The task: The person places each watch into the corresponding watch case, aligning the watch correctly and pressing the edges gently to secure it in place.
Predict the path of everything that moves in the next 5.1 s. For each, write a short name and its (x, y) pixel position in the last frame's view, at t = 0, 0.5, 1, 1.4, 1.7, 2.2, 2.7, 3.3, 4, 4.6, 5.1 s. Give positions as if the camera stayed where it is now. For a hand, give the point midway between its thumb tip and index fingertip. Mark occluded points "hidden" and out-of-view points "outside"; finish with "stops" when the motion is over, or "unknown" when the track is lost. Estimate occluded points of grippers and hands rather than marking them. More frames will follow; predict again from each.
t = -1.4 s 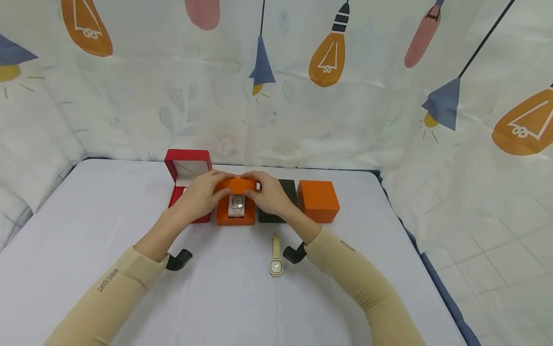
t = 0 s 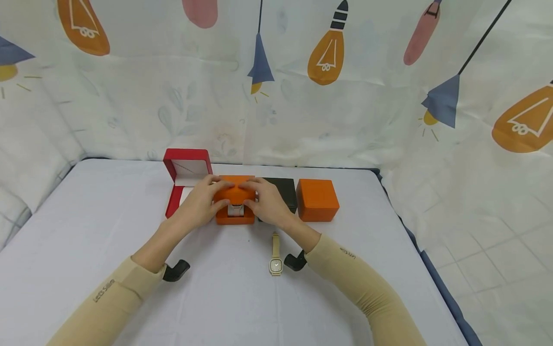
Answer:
left hand: (220, 195) (219, 199) (217, 204) (214, 207) (207, 206) (183, 200) stops
right hand: (231, 194) (230, 200) (231, 206) (235, 209) (240, 217) (252, 228) (264, 231) (268, 239) (270, 248) (269, 258) (267, 258)

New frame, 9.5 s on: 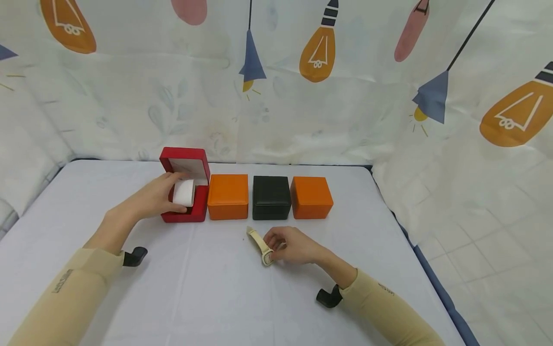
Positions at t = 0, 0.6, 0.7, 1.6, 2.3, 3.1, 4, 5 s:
white watch pillow: (183, 193) (185, 191) (186, 191) (225, 207) (243, 221) (247, 219) stops
gold watch with cream strap: (266, 255) (265, 239) (265, 237) (266, 225) (264, 223) (257, 224) (254, 222) (259, 217)
left hand: (177, 194) (177, 192) (179, 192) (213, 208) (233, 222) (238, 221) stops
right hand: (257, 254) (256, 238) (257, 236) (259, 223) (257, 220) (250, 222) (249, 227) (253, 222)

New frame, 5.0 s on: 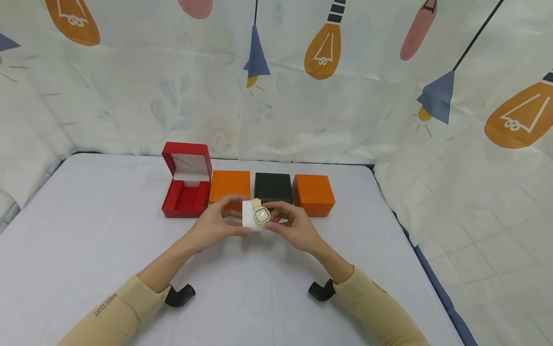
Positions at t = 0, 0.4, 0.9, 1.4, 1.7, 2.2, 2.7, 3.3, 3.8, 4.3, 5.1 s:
white watch pillow: (252, 215) (253, 214) (257, 217) (257, 219) (257, 220) (258, 220) (257, 221) (256, 222) (253, 220) (245, 218) (225, 209)
gold watch with cream strap: (262, 214) (259, 216) (263, 220) (263, 222) (263, 222) (261, 221) (259, 221) (257, 222) (254, 220) (247, 218) (225, 209)
left hand: (238, 215) (239, 215) (243, 218) (242, 219) (242, 220) (244, 221) (245, 223) (243, 223) (241, 222) (234, 220) (211, 210)

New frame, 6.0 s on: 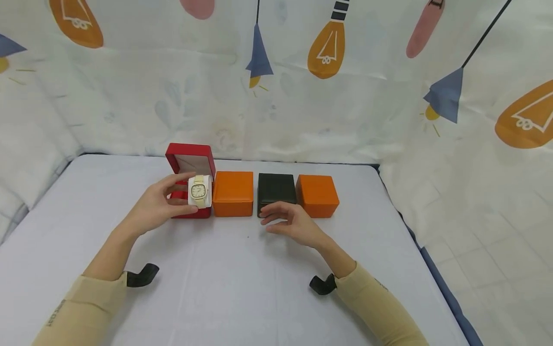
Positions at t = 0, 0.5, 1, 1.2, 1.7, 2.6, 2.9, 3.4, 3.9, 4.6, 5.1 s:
white watch pillow: (200, 191) (191, 192) (187, 192) (184, 193) (185, 193) (190, 196) stops
gold watch with cream strap: (199, 191) (189, 191) (186, 190) (186, 191) (187, 190) (191, 193) stops
left hand: (185, 191) (176, 190) (173, 190) (173, 191) (175, 191) (178, 194) (175, 192) (149, 161) (153, 143) (165, 142) (166, 145)
right hand: (255, 222) (257, 223) (257, 222) (254, 222) (246, 216) (225, 207) (218, 194) (211, 166) (199, 157) (196, 148) (190, 149)

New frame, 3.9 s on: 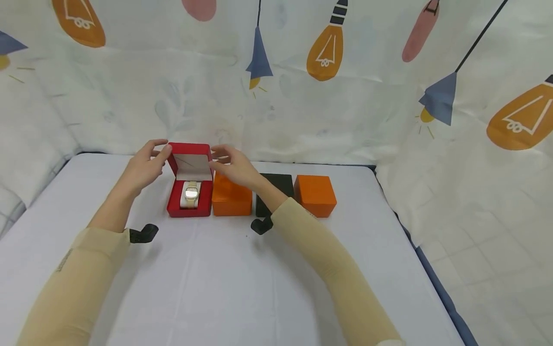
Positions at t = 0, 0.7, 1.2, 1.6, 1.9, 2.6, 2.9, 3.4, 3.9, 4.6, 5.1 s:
red watch box: (190, 180) (190, 180) (189, 180) (189, 181) (189, 183) (189, 185) (188, 186) (188, 188) (187, 190) (184, 192) (184, 194)
left hand: (154, 142) (165, 141) (167, 144) (167, 147) (168, 150) (166, 157) (165, 159) (164, 163) (163, 170) (159, 174) (158, 182)
right hand: (199, 156) (196, 147) (190, 149) (188, 150) (188, 153) (187, 159) (186, 161) (185, 165) (184, 172) (181, 177) (179, 185)

